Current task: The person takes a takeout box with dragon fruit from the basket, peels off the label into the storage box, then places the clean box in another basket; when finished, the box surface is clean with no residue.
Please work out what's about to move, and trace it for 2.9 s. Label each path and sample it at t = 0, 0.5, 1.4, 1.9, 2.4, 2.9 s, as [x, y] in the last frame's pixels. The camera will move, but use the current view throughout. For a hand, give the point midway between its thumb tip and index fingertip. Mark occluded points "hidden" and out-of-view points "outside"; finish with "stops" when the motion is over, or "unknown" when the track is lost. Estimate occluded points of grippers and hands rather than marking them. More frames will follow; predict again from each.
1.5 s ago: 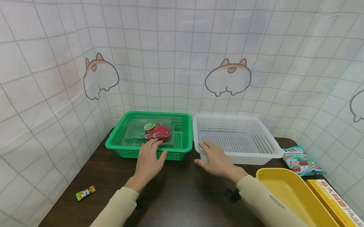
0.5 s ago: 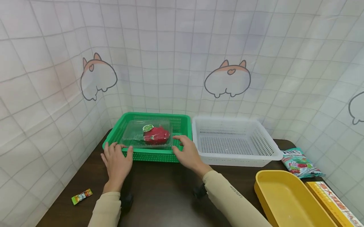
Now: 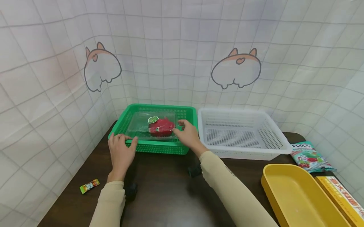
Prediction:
clear takeout box with dragon fruit: [152, 125] [152, 124] [152, 125] [153, 125] [156, 124] [168, 117]
round green and white label: [153, 120] [153, 120] [153, 120] [152, 120] [157, 118] [170, 107]
right hand: [175, 125] [175, 124] [171, 131] [173, 129] [179, 122] [194, 116]

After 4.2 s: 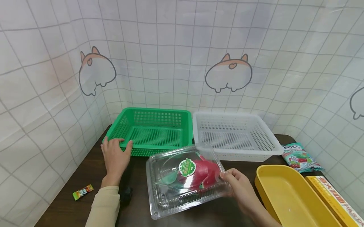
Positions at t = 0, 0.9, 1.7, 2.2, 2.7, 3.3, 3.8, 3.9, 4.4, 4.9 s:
clear takeout box with dragon fruit: [186, 178] [192, 185] [195, 185] [194, 184] [195, 186] stops
round green and white label: [187, 167] [195, 176] [196, 176] [196, 176] [196, 176] [196, 176] [196, 176] [196, 176] [194, 177] [196, 172]
left hand: [130, 140] [130, 141] [133, 136] [174, 154] [172, 158] [168, 159] [170, 160] [169, 160] [168, 160] [170, 167]
right hand: [220, 172] [222, 188] [222, 189] [224, 191] [224, 187] [228, 174] [206, 176] [204, 177] [198, 175] [200, 168]

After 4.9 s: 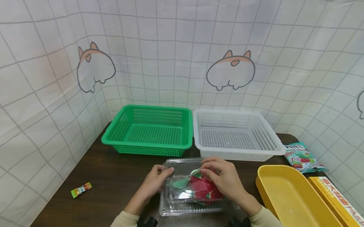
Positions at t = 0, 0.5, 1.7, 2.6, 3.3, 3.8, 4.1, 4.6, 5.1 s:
clear takeout box with dragon fruit: [196, 186] [197, 186] [197, 188] [198, 187] [198, 186] [201, 187] [199, 186] [203, 181] [222, 141]
round green and white label: [196, 172] [219, 163] [281, 190] [277, 196] stops
left hand: [170, 166] [169, 165] [170, 166] [172, 168] [174, 165] [177, 169] [175, 166] [177, 160] [194, 130]
right hand: [200, 168] [222, 162] [283, 188] [281, 183] [276, 141] stops

